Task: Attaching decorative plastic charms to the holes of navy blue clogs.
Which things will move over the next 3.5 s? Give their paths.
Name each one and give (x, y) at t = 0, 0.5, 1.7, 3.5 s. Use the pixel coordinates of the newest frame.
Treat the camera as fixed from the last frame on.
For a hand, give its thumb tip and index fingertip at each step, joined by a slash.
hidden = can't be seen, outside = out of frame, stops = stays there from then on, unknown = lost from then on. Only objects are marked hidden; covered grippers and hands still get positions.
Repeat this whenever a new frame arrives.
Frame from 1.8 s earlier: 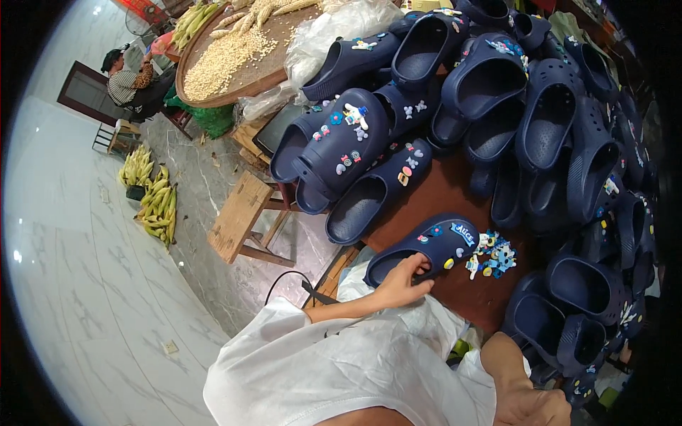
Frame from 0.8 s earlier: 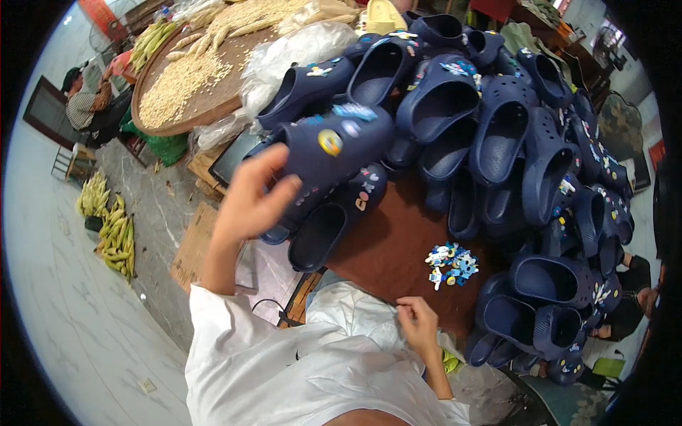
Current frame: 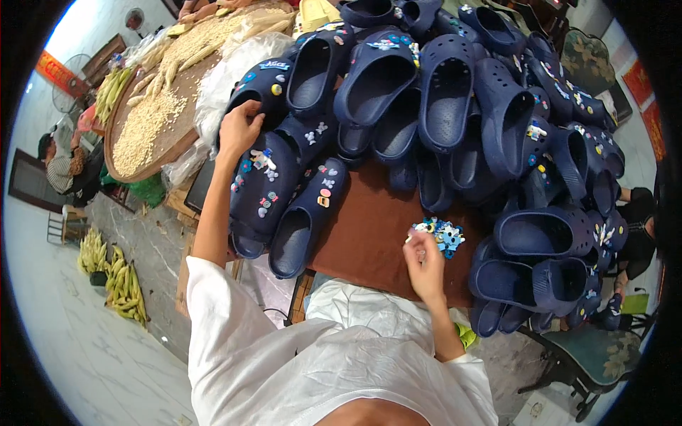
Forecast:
navy clog with Alice charm: (261, 91) (254, 114) stops
navy clog: (445, 94) (447, 90) (367, 248) hidden
left hand: (260, 116)/(258, 106) (293, 188)/(298, 177) (348, 270)/(340, 242) unknown
right hand: (406, 247)/(410, 235) (446, 141)/(448, 140) (372, 308)/(381, 293) (397, 247)/(398, 238)

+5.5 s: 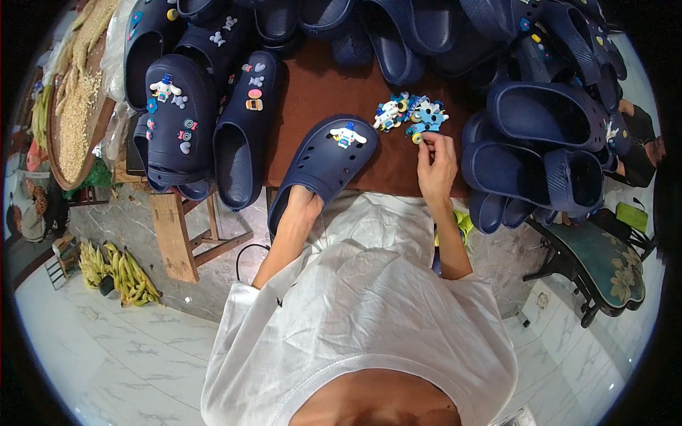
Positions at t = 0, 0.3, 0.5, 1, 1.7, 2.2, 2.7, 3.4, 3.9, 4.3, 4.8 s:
yellow ring charm: (417, 137) (418, 137) (416, 141) (364, 154) (362, 157) (366, 153) (364, 151) (365, 151) (363, 150) (356, 148) (356, 145)
right hand: (420, 143)/(423, 134) (419, 145)/(427, 135) (417, 146)/(425, 138) (372, 156)/(374, 146) (373, 158)/(372, 150) (373, 161)/(373, 144) (375, 158)/(370, 143) (371, 153)/(382, 130) (365, 156)/(375, 130) (365, 155)/(379, 136) (365, 153)/(366, 140)

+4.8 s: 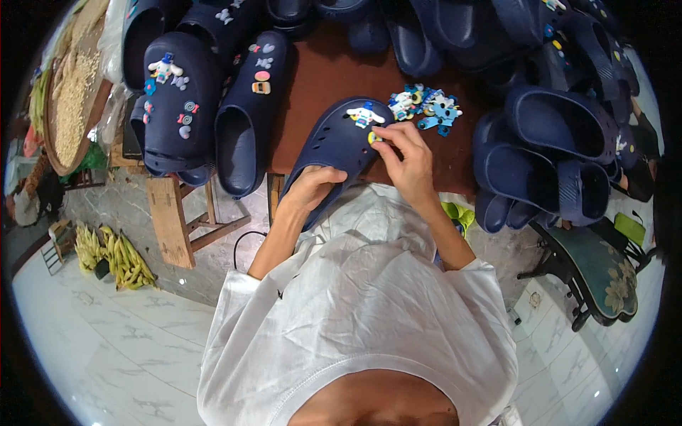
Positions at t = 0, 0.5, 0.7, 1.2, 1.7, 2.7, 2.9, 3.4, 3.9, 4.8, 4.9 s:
navy clog: (331, 154) (334, 152) (334, 152) (337, 150) (337, 149) (338, 151) (336, 151) (338, 148) stops
blue flower charm: hidden hidden hidden (427, 138) (425, 136) (366, 160) stops
left hand: (341, 175)/(352, 154) (352, 170)/(346, 152) (347, 167)/(340, 151) (354, 173)/(350, 152) (352, 174)/(350, 151) (357, 173)/(355, 156) (355, 172)/(354, 155) (354, 167)/(356, 151) (319, 160)/(331, 148) stops
right hand: (377, 144)/(379, 131) (390, 142)/(392, 129) (432, 136)/(438, 123) (434, 142)/(437, 132) (430, 142)/(435, 134) (370, 160)/(370, 153) (365, 162)/(367, 156) (366, 156)/(366, 153) (409, 124)/(409, 108) (430, 116)/(446, 98) (426, 123)/(441, 106)

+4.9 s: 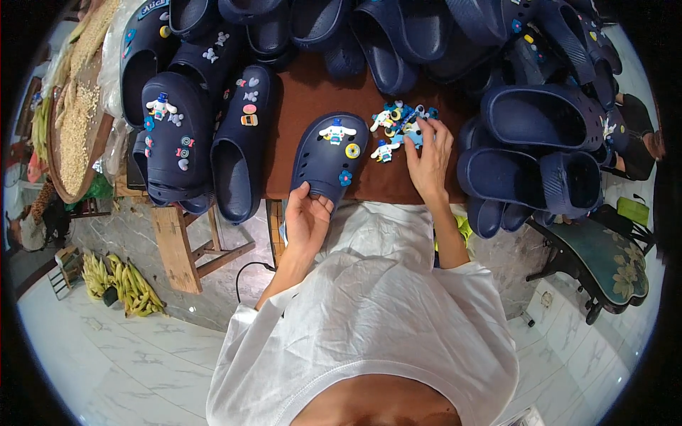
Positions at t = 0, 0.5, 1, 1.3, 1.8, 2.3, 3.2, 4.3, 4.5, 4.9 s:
navy clog: (325, 167) (325, 165) (326, 167) (319, 171) (313, 175) (314, 176) (336, 185) (323, 190) (321, 187) (317, 184)
blue flower charm: hidden hidden (429, 123) (377, 146) (306, 168) (305, 172) (343, 185) (311, 165) stops
left hand: (303, 182)/(315, 174) (301, 178)/(311, 179) (305, 178)/(316, 163) (314, 182)/(324, 165) (322, 184)/(331, 171) (330, 174)/(330, 164) (332, 184)/(331, 179) (305, 180)/(316, 177) (301, 184)/(312, 174) (300, 194)/(308, 178)
right hand: (408, 138)/(421, 119) (427, 139)/(429, 124) (428, 124)/(434, 114) (389, 147)/(394, 136) (343, 166)/(340, 157) (345, 174)/(340, 168) (351, 219)/(343, 211) (404, 167)/(402, 157) (423, 140)/(423, 126) (423, 126)/(428, 117)

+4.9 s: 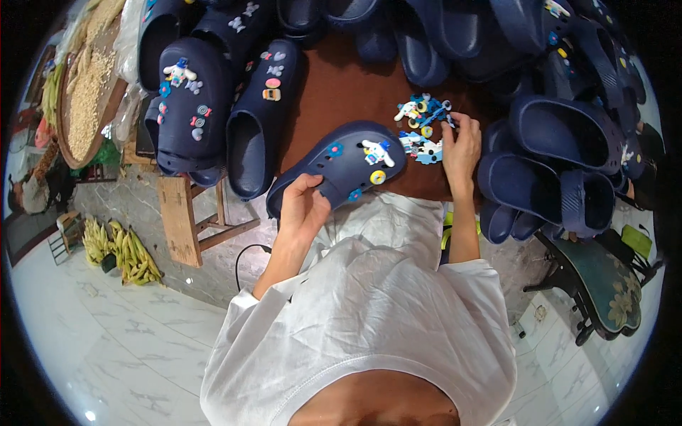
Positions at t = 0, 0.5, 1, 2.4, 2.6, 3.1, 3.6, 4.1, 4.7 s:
navy clog: (336, 168) (342, 157) (342, 156) (341, 149) (340, 146) (349, 116) outside outside outside
navy clog: (520, 23) (520, 23) (520, 23) (520, 23) (520, 23) (520, 23) (520, 23) (520, 23) outside
small pale lavender charm: (451, 120) (403, 148) (339, 161) (333, 141) (333, 141) (333, 141) hidden hidden hidden
left hand: (316, 176)/(327, 161) (327, 170)/(336, 159) (335, 167)/(345, 162) (323, 149)/(335, 147) (349, 171)/(347, 167) (338, 142)/(337, 128) outside outside (492, 48)/(521, 41)
right hand: (447, 124)/(453, 115) (411, 150)/(408, 142) (349, 163)/(352, 157) (358, 186)/(355, 176) (375, 181)/(372, 171) (444, 160)/(444, 152) (440, 155)/(439, 147) (434, 155)/(434, 147) (432, 154)/(432, 147)

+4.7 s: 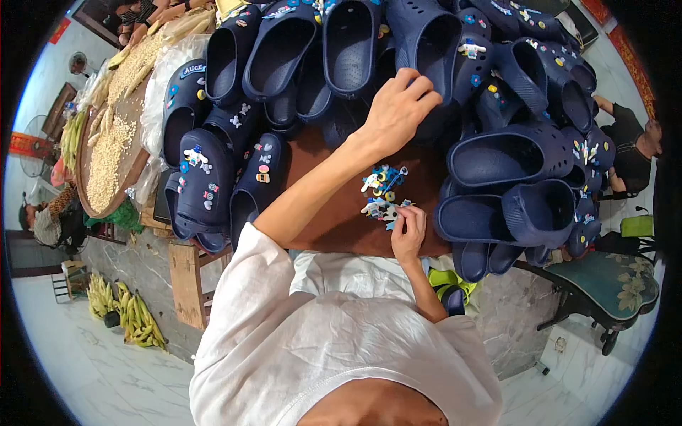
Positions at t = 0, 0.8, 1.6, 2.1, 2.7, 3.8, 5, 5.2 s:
navy clog: (425, 45) (345, 197) (316, 213) (323, 220) (326, 229) (321, 241) (319, 232) (318, 231)
white bunny charm with blue hat: hidden hidden (399, 217) (400, 215) (367, 197) (356, 209) (346, 196) (346, 195)
left hand: (420, 112)/(438, 97) (306, 283)/(313, 281) (312, 271)/(318, 255) (317, 218)/(321, 210) (327, 209)/(332, 201) (339, 224)/(347, 215) (319, 215)/(330, 209) (317, 220)/(328, 211)
right hand: (400, 216)/(399, 209) (403, 214)/(401, 208) (408, 228)/(411, 221) (396, 220)/(402, 208) (369, 204)/(373, 198) (357, 213)/(363, 195) (352, 201)/(354, 185) (352, 200)/(352, 184)

